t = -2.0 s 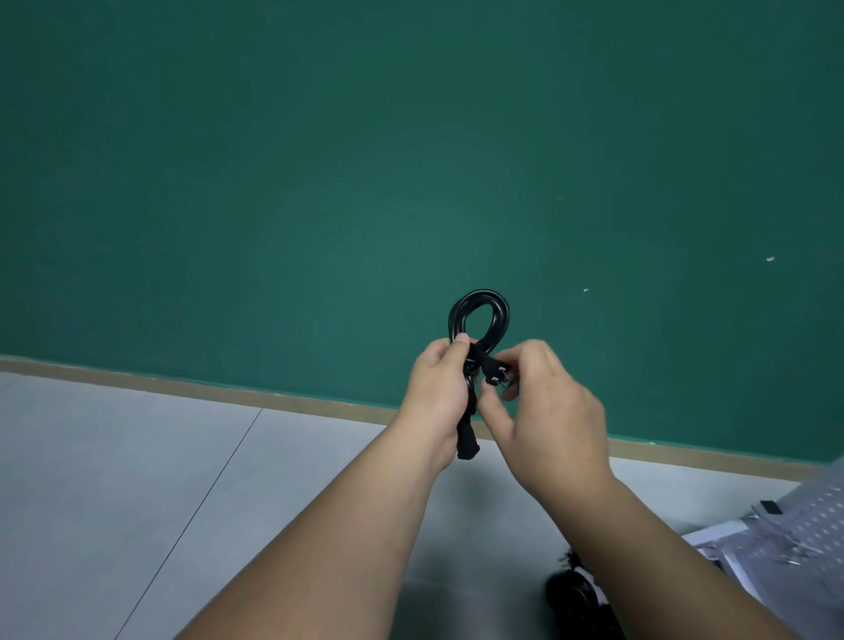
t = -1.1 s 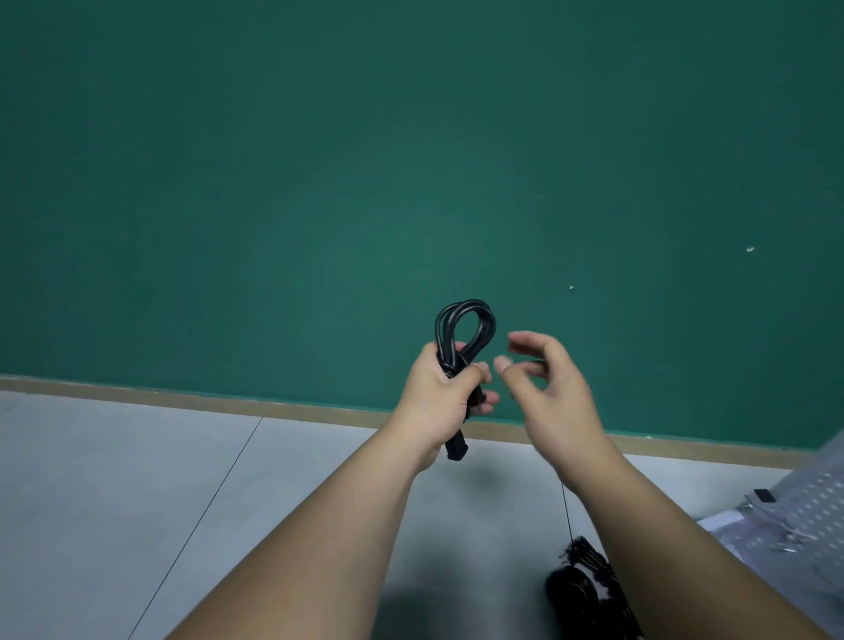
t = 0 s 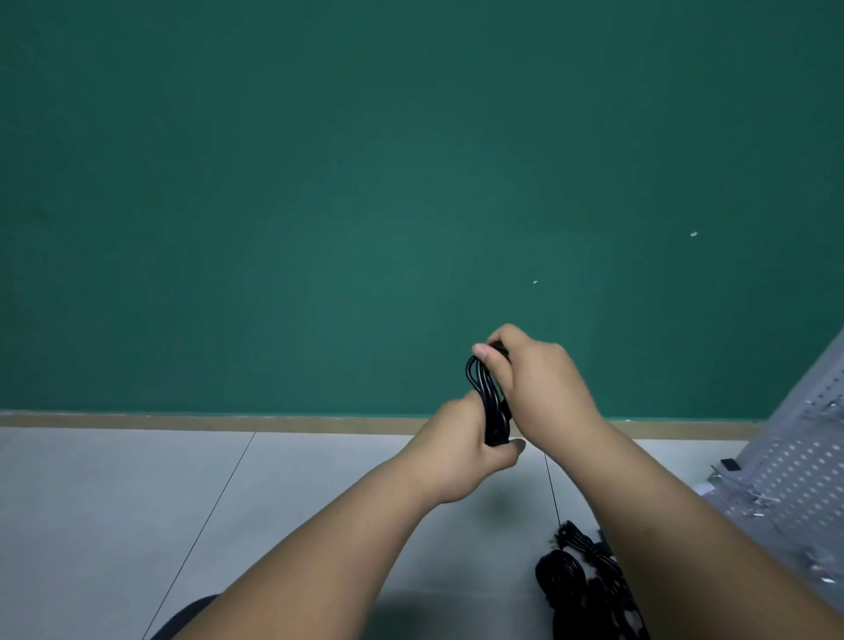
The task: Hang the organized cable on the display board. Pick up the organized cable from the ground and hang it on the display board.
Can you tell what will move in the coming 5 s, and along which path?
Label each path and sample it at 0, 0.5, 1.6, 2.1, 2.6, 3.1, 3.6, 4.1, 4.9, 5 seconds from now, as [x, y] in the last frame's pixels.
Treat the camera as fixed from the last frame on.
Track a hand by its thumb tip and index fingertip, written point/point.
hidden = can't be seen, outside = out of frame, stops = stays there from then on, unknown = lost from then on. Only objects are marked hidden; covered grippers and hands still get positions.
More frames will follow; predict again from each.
slim black coiled power cable: [493, 399] [512, 365] [756, 252] outside outside outside outside outside stops
left hand: [521, 441]/[502, 428] [511, 349]/[531, 359] [733, 260]/[751, 238] outside outside outside outside [822, 263]/outside [572, 553]/[570, 543] [567, 562]/[565, 554]
right hand: [481, 345]/[489, 357] [531, 340]/[509, 352] [782, 274]/[778, 257] outside outside outside outside outside [611, 606]/[625, 600] [593, 612]/[606, 603]

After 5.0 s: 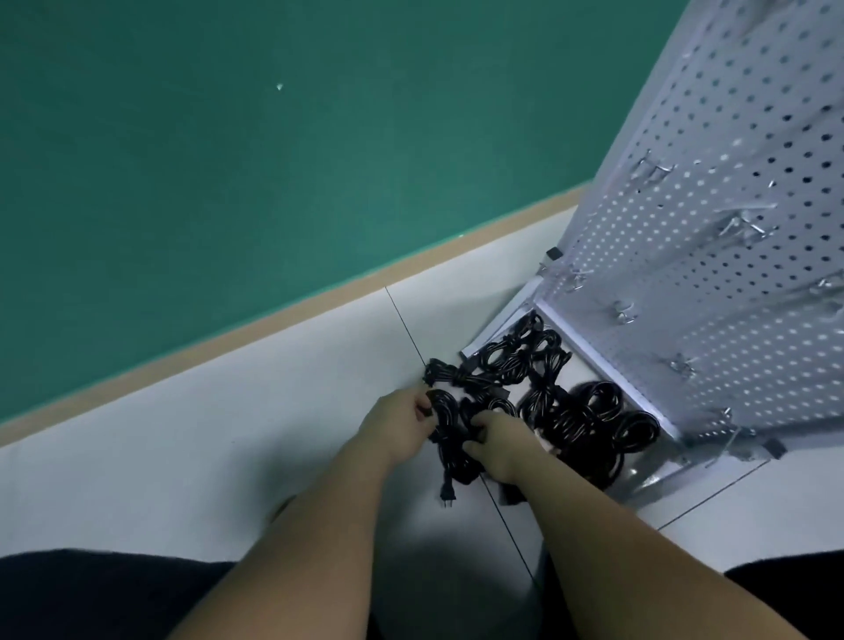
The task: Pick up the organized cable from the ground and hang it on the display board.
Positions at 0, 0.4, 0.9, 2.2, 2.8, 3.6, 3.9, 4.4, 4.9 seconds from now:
thick black coiled power cable: [451, 442] [439, 437] [417, 394] outside hidden outside outside stops
left hand: [433, 418]/[430, 408] [414, 448]/[406, 437] [423, 396]/[423, 406] unknown
right hand: [466, 442]/[475, 424] [456, 454]/[460, 429] [423, 422]/[423, 401] unknown

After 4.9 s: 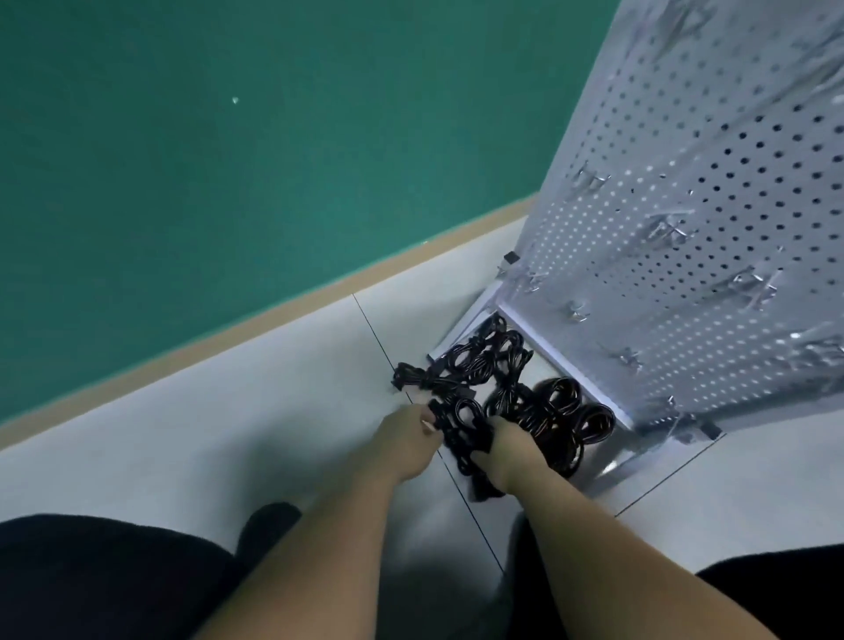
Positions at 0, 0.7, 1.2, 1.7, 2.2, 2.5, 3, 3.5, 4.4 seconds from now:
black coiled power cable with side plug: [472, 433] [487, 425] [529, 300] [818, 45] hidden hidden hidden hidden hidden
left hand: [440, 432]/[434, 420] [453, 438]/[444, 428] [520, 303]/[525, 304] [834, 28]/[813, 45] unknown
right hand: [474, 455]/[492, 423] [484, 441]/[498, 424] [519, 314]/[536, 283] [777, 78]/outside unknown

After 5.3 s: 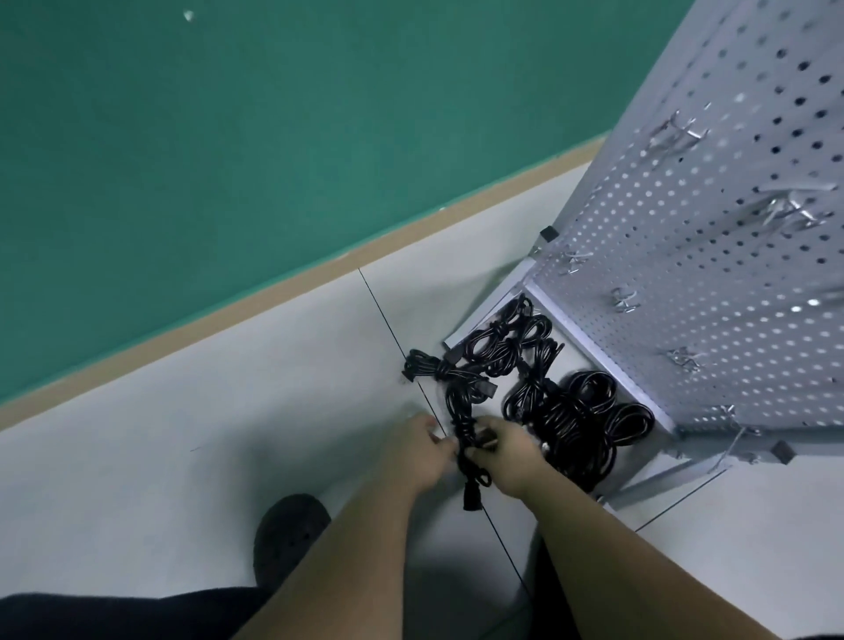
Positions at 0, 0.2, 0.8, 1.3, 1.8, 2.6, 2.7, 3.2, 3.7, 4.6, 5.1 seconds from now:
black knotted power cable with large connector: [466, 438] [477, 380] outside hidden hidden hidden hidden hidden hidden hidden hidden
left hand: [453, 437]/[439, 424] [470, 393]/[465, 384] outside unknown
right hand: [476, 455]/[474, 430] [484, 412]/[477, 379] outside unknown

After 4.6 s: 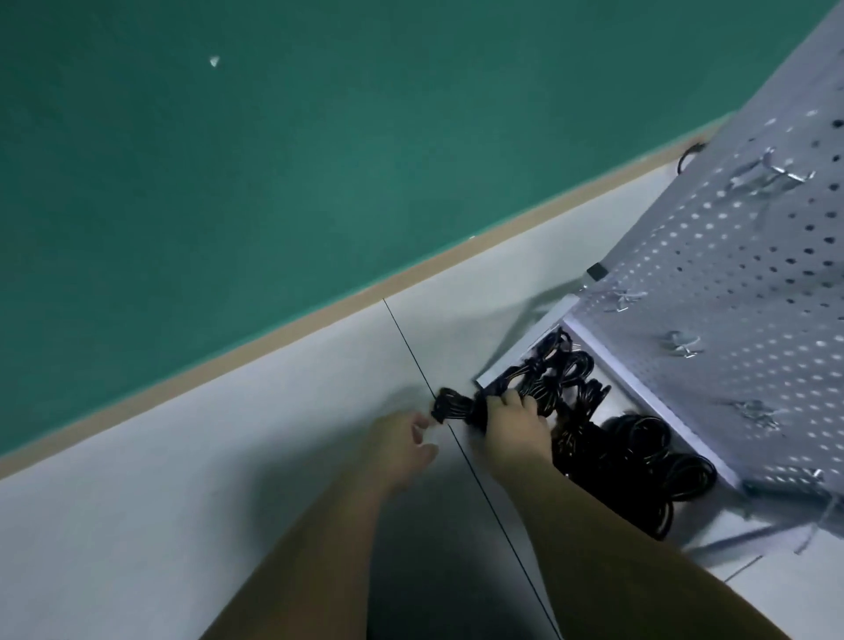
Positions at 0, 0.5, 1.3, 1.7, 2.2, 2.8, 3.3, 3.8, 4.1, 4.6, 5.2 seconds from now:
small black coiled power cable: [470, 409] [478, 416] [754, 194] outside hidden outside outside stops
large black coiled power cable: [662, 491] [662, 491] [662, 491] [662, 491] [662, 491] [662, 491] [662, 491] [662, 491] [668, 492] [661, 496] [717, 412]
left hand: [433, 444]/[426, 426] [436, 444]/[421, 413] outside/[752, 138] unknown
right hand: [484, 428]/[490, 407] [510, 452]/[497, 421] [835, 282]/outside unknown

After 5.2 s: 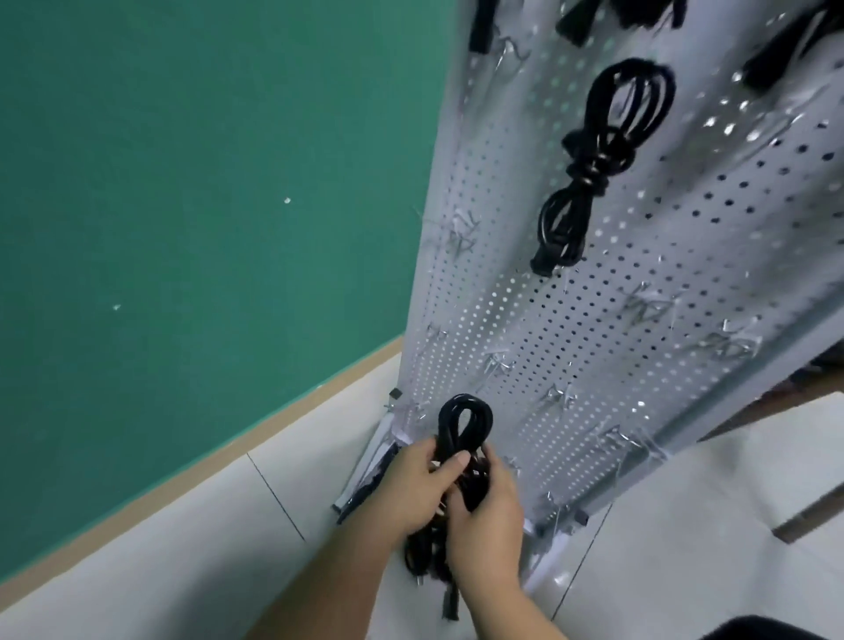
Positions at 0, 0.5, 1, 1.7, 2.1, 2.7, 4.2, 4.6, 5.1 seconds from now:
large black coiled power cable: [464, 455] [525, 343] [812, 85] [727, 167] [722, 164] [701, 180] stops
bulky black coiled power cable: [453, 530] [453, 530] [453, 530] [453, 530] [453, 530] [453, 530] [467, 445] [559, 378] [839, 217]
left hand: [468, 454]/[466, 451] [506, 346]/[522, 338] [816, 63]/[803, 102] [736, 141]/[733, 161] [715, 194]/[698, 184] [411, 490]/[411, 480] [491, 470]/[481, 443] [599, 416]/[595, 380] outside
right hand: [456, 490]/[477, 440] [553, 382]/[563, 325] outside [752, 197]/[779, 155] [712, 247]/[803, 182] [466, 483]/[468, 470] [448, 492]/[486, 441] [537, 456]/[662, 385] outside

